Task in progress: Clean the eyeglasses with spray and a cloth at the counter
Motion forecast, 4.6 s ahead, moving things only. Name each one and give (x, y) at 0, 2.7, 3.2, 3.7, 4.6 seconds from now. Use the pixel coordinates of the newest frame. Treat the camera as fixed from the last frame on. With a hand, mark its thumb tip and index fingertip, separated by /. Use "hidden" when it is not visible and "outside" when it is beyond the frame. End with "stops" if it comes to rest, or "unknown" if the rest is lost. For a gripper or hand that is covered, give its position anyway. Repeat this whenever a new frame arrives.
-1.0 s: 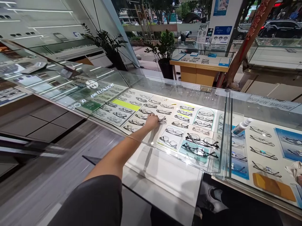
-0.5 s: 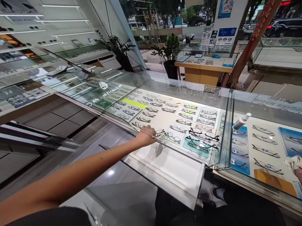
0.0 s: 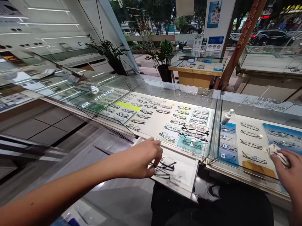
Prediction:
black-framed eyeglasses: (163, 168) (194, 137) stops
thin dark-framed eyeglasses: (163, 111) (165, 112) (165, 112) (163, 115) (165, 154)
left hand: (152, 167)/(151, 170) (163, 112)/(164, 113) (163, 112)/(163, 113) (161, 116)/(161, 117) (165, 150)/(160, 153)

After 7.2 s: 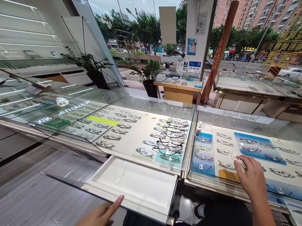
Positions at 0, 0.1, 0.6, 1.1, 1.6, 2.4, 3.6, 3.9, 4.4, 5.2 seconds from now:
white display case drawer: (134, 186) (136, 183) (145, 175) (147, 168) hidden hidden hidden hidden hidden hidden

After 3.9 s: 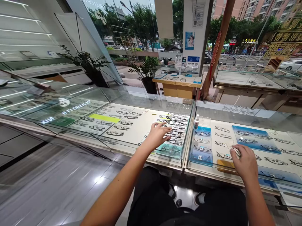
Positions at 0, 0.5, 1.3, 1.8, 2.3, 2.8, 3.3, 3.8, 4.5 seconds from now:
left hand: (170, 136)/(171, 134) (171, 136)/(170, 134) (175, 118)/(177, 120) (175, 114)/(176, 116) (172, 125)/(172, 124) (176, 120)/(175, 120) (173, 131)/(172, 126) (173, 130)/(173, 125) (165, 139)/(166, 136)

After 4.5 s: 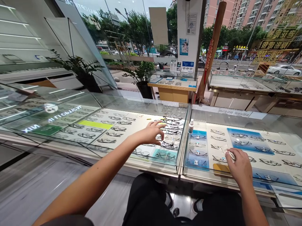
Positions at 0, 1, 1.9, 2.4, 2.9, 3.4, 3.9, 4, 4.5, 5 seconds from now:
black-framed eyeglasses: (168, 146) (170, 130) (196, 114) (197, 114) (202, 116) (203, 116) (204, 117) (203, 117) (201, 114) (204, 115)
beige cleaning cloth: (230, 154) (233, 141) (234, 135) stops
left hand: (160, 145)/(160, 141) (170, 128)/(167, 129) (197, 117)/(195, 117) (197, 119)/(197, 117) (199, 125)/(200, 120) (199, 125)/(200, 121) (198, 122)/(198, 118) (195, 119)/(195, 116) (193, 117)/(192, 113) (198, 125)/(198, 118)
right hand: (226, 152)/(226, 151) (232, 135)/(230, 135) (199, 118)/(200, 122) (213, 112)/(211, 116) (207, 116)/(220, 111) (205, 117)/(219, 108) (212, 119)/(217, 108) (212, 120)/(215, 109) (205, 121)/(206, 113) (198, 121)/(196, 118)

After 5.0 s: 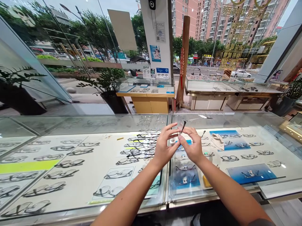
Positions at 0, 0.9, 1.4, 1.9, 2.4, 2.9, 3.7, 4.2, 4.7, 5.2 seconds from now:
black-framed eyeglasses: (185, 129) (197, 122) (191, 125) (186, 129) (179, 136) (177, 138) (187, 128) (187, 128) (187, 129) (208, 120)
small white spray bottle: (172, 142) (173, 136) (172, 135) (162, 131) (165, 133) (165, 134) (154, 127) (125, 123) (128, 126) (129, 128)
left hand: (180, 138)/(179, 131) (181, 138)/(174, 128) (181, 136)/(177, 136) (159, 119)/(166, 131) (169, 127)/(169, 138) (170, 129)/(167, 138) (161, 124)/(159, 129) (131, 125)/(129, 122) (135, 128)/(130, 125) (167, 125)/(166, 116)
right hand: (180, 135)/(177, 131) (194, 120)/(193, 122) (188, 123)/(187, 125) (183, 128)/(183, 131) (176, 137)/(175, 140) (175, 140)/(174, 142) (184, 128)/(183, 130) (184, 127)/(184, 129) (184, 127)/(183, 129) (207, 114)/(206, 115)

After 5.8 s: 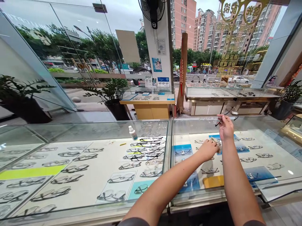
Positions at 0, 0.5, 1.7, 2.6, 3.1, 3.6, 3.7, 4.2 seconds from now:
black-framed eyeglasses: (224, 119) (210, 122) (188, 134) (194, 131) (192, 132) (195, 132) stops
beige cleaning cloth: (217, 145) (207, 146) (173, 138) (179, 137) (178, 137) (181, 135) stops
left hand: (215, 150)/(216, 150) (202, 144)/(203, 143) (175, 129)/(174, 130) (176, 127)/(176, 137) (179, 132)/(179, 133) (186, 140)/(185, 138) (186, 141)/(185, 138) (179, 134)/(174, 135)
right hand: (222, 115)/(222, 117) (207, 118)/(207, 120) (187, 135)/(186, 138) (193, 128)/(192, 130) (192, 129)/(190, 131) (197, 126)/(195, 128) stops

